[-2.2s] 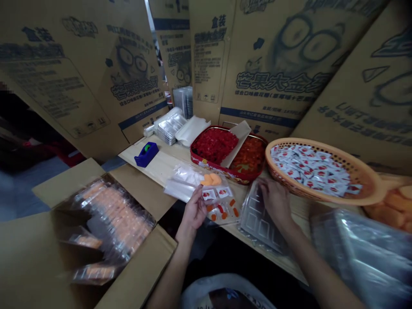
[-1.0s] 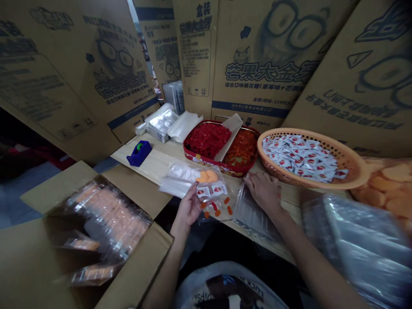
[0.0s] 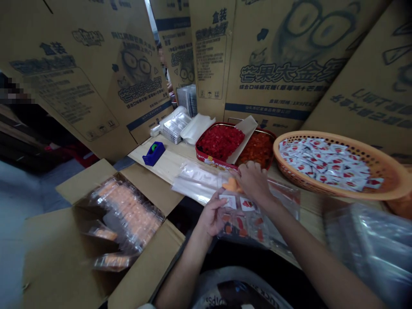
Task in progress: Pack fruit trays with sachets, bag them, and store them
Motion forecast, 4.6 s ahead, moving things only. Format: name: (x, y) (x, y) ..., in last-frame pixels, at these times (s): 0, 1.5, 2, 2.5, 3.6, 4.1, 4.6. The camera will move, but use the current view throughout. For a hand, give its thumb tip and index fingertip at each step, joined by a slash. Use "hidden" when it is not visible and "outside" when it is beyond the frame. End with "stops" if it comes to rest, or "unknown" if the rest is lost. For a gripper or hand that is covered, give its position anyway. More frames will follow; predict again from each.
clear plastic fruit tray: (241, 211) hidden hidden (308, 155) (289, 150) (283, 155) (263, 168)
clear plastic tray lid: (243, 212) hidden hidden (310, 155) (291, 150) (284, 155) (264, 168)
clear plastic bag: (196, 185) (212, 188) (218, 182) (230, 180) (226, 189) (222, 210) hidden
left hand: (227, 199)/(227, 188) (213, 171)/(211, 171) (219, 166)/(218, 169) (229, 176)/(220, 175) (231, 190)/(221, 184) (228, 181)/(220, 182) unknown

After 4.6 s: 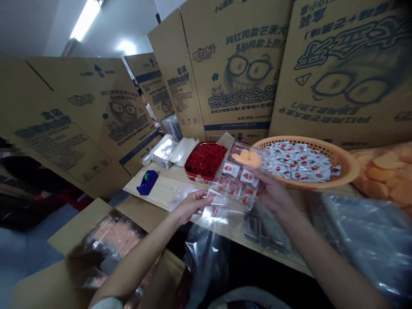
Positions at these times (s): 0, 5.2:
right hand: (252, 172)/(251, 165) (360, 200)/(352, 200)

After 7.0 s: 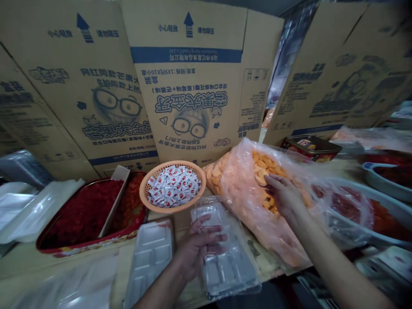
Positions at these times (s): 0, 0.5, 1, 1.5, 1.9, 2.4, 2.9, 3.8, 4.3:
clear plastic fruit tray: (222, 245) (222, 247) (226, 252) (218, 252) (197, 261) (158, 268) (140, 270) (121, 268) (118, 271)
orange mango-shaped slice: hidden (212, 211) (210, 215) (199, 217) (178, 224) (143, 235) (127, 241) (107, 242) (99, 245)
orange mango-shaped slice: hidden hidden hidden hidden (208, 203) (164, 224) (140, 234) (120, 232) hidden
pair of white and red sachets: hidden hidden hidden hidden hidden hidden hidden (170, 185) (108, 260)
left hand: (217, 235)/(210, 217) (223, 243)/(214, 219) (218, 242)/(210, 223) (205, 245)/(201, 227) (183, 252)/(182, 234) (147, 266)/(147, 245) (130, 275)/(132, 250) (111, 277)/(113, 248) (103, 291)/(111, 251)
right hand: (264, 176)/(268, 178) (214, 206)/(214, 206) (293, 197)/(292, 199) unknown

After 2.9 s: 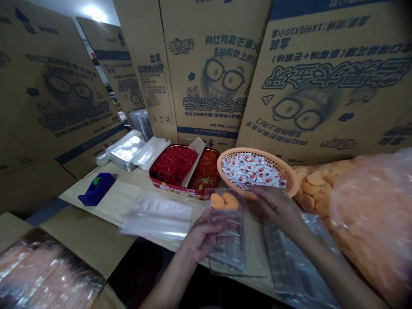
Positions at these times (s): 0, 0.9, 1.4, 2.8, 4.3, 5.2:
clear plastic fruit tray: (229, 230) (208, 218) (211, 219) (166, 214) (163, 214) (164, 216)
orange mango-shaped slice: (218, 202) (198, 194) (197, 193) (154, 203) (150, 203) (148, 204)
orange mango-shaped slice: (230, 202) (209, 192) hidden (164, 198) (159, 199) (156, 199)
pair of white and red sachets: hidden (252, 171) (203, 208) (168, 216) (164, 211) (160, 214)
left hand: (222, 229)/(221, 211) (202, 221)/(201, 201) (202, 227)/(204, 202) (157, 232)/(155, 210) (155, 227)/(155, 205) (154, 228)/(153, 206)
right hand: (259, 195)/(248, 189) (242, 172)/(249, 173) (204, 204)/(202, 203) (194, 186)/(196, 188) (163, 235)/(155, 237) (161, 198)/(164, 199)

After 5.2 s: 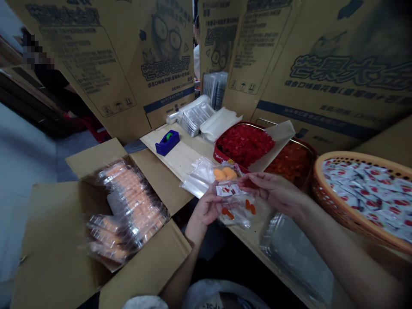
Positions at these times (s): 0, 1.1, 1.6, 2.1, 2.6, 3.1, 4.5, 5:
clear plastic fruit tray: (234, 194) (231, 192) (232, 192) (237, 196) (251, 211) (249, 214) (260, 233) (270, 236)
orange mango-shaped slice: (220, 174) (217, 173) (217, 172) (225, 176) (238, 184) (238, 187) (250, 198) (258, 201)
orange mango-shaped slice: (230, 173) (227, 171) (226, 171) (236, 175) (252, 185) (250, 189) hidden (270, 206)
pair of white and red sachets: (230, 190) (228, 187) (228, 187) (236, 191) (251, 203) (247, 207) (259, 224) (268, 228)
small orange candies: (238, 210) (235, 207) (235, 206) (235, 215) (255, 229) (252, 233) (262, 254) (269, 258)
small red candies: hidden hidden (239, 152) (245, 207) (253, 224) (249, 227) (257, 247) (268, 253)
clear plastic tray lid: (298, 257) (298, 257) (298, 257) (298, 257) (297, 243) (295, 243) (265, 231) (268, 234)
left hand: (223, 200)/(222, 178) (219, 198)/(217, 178) (218, 198)/(216, 180) (227, 202)/(225, 181) (238, 214)/(237, 191) (235, 216)/(234, 194) (238, 207)/(246, 205) (256, 234)/(258, 210)
right hand: (248, 177)/(244, 178) (269, 165)/(269, 166) (238, 156)/(235, 153) (248, 203)/(243, 204) (305, 211)/(302, 203) (304, 205)/(306, 198) (254, 182)/(251, 185) (274, 199)/(278, 189)

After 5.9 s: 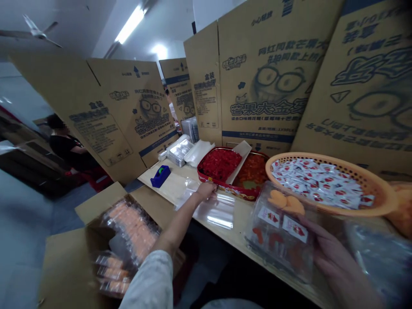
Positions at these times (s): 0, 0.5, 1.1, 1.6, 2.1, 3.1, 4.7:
clear plastic fruit tray: (282, 229) (277, 226) (278, 224) (307, 185) (290, 177) (283, 177) (242, 204)
orange mango-shaped slice: (278, 199) (274, 198) (280, 194) (326, 165) (309, 160) (302, 163) (245, 179)
orange mango-shaped slice: (294, 206) (291, 204) (296, 201) (344, 176) (326, 172) (317, 174) (259, 184)
pair of white and red sachets: (283, 222) (278, 221) (280, 217) (308, 181) (288, 178) (282, 178) (242, 198)
small orange candies: (277, 246) (271, 242) (271, 236) (288, 198) (269, 191) (263, 189) (235, 219)
small red candies: (276, 240) (270, 237) (270, 232) (284, 190) (267, 186) (261, 184) (233, 216)
clear plastic tray lid: (282, 229) (277, 226) (278, 224) (307, 184) (290, 177) (284, 177) (242, 204)
clear plastic bag: (209, 206) (215, 207) (214, 209) (226, 201) (224, 213) (224, 223) (214, 258)
left hand: (218, 193)/(216, 190) (216, 188)/(218, 190) (222, 190)/(221, 191) (228, 196)/(220, 199) (231, 210)/(222, 205) (229, 212)/(222, 209) (225, 198)/(228, 199)
right hand: (293, 223)/(289, 210) (288, 219)/(283, 208) (293, 216)/(289, 205) (332, 186)/(331, 174) (313, 179)/(311, 171) (304, 179)/(303, 174) (263, 187)/(267, 176)

